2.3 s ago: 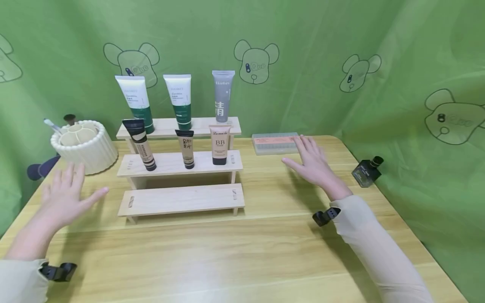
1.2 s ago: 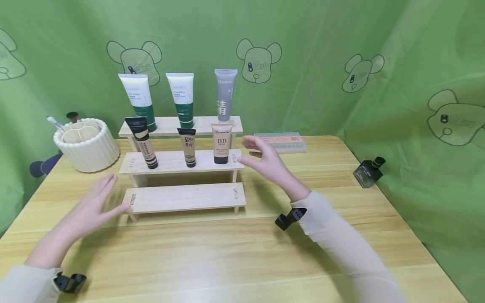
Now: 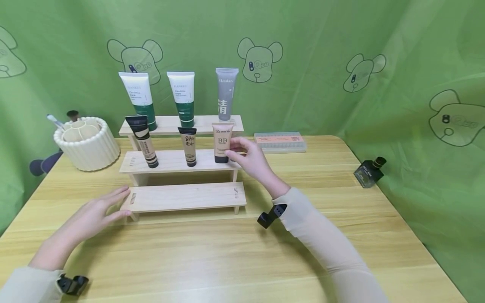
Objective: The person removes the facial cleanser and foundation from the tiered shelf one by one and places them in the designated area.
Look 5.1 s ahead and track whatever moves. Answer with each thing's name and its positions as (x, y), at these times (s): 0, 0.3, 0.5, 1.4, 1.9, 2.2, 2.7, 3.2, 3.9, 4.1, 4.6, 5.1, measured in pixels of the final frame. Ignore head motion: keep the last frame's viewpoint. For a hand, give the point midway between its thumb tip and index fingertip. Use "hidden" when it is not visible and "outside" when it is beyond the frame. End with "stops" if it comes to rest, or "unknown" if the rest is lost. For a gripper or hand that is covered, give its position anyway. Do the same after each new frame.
pink BB cream tube: (222, 142) (223, 143) (226, 144) (271, 153) (268, 169) (268, 172) stops
right hand: (239, 147) (239, 149) (242, 149) (284, 158) (283, 171) (282, 173) (284, 173) (288, 170) (263, 147) (245, 148) (213, 152) (204, 150)

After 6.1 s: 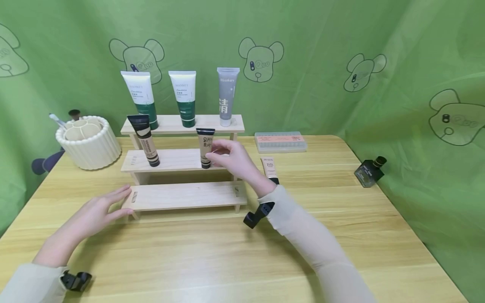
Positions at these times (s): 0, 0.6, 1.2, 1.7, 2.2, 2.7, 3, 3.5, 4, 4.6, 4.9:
small tan foundation tube: (205, 148) (258, 144) (290, 161) (294, 169) (294, 170) stops
right hand: (220, 151) (269, 148) (302, 163) (306, 170) (306, 170) (307, 170) (310, 170) (312, 158) (279, 137) (216, 147) (193, 147)

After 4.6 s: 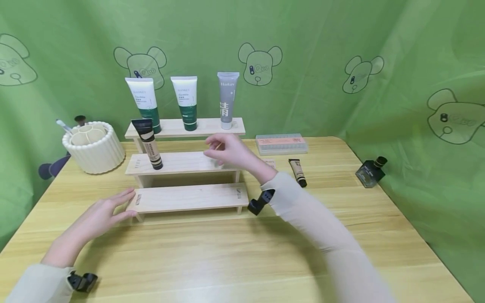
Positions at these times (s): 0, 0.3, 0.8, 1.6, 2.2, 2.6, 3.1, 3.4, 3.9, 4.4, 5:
black and beige striped foundation tube: (149, 144) (149, 144) (149, 144) (154, 144) (200, 141) (253, 134) (311, 138) (325, 152) (326, 164) (323, 170) (323, 171)
right hand: (217, 149) (195, 149) (170, 148) (168, 149) (213, 148) (262, 142) (319, 144) (334, 155) (337, 165) (334, 170) (335, 170)

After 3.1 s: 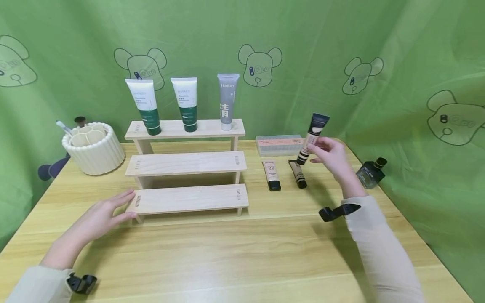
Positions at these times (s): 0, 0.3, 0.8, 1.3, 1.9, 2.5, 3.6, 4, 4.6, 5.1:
black and beige striped foundation tube: (311, 139) (325, 154) (326, 166) (323, 172) stops
right hand: (319, 145) (334, 156) (337, 166) (334, 171) (335, 171) (337, 159) (260, 111) (247, 93) (244, 88) (252, 94)

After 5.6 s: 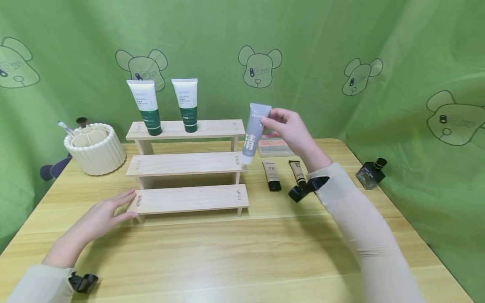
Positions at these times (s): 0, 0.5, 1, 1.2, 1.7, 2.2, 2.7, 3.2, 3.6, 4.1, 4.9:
gray facial cleanser tube: (254, 134) (267, 179) (277, 213) (282, 218) (283, 222) (284, 223) stops
right hand: (272, 120) (282, 164) (290, 196) (293, 200) (293, 202) (295, 202) (298, 196) (289, 166) (265, 151) (236, 138) (209, 112)

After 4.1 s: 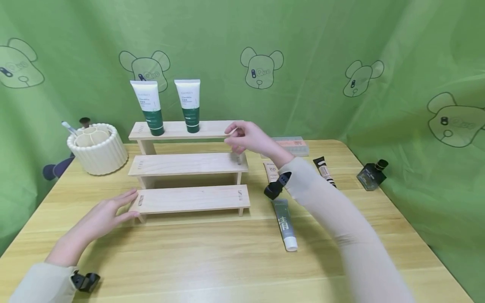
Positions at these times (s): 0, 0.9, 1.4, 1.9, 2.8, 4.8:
white and green cleanser tube: (189, 106) (189, 106) (189, 106) (191, 106) (246, 136) (315, 220)
right hand: (238, 138) (211, 112) (207, 104) (208, 105) (261, 134) (327, 211)

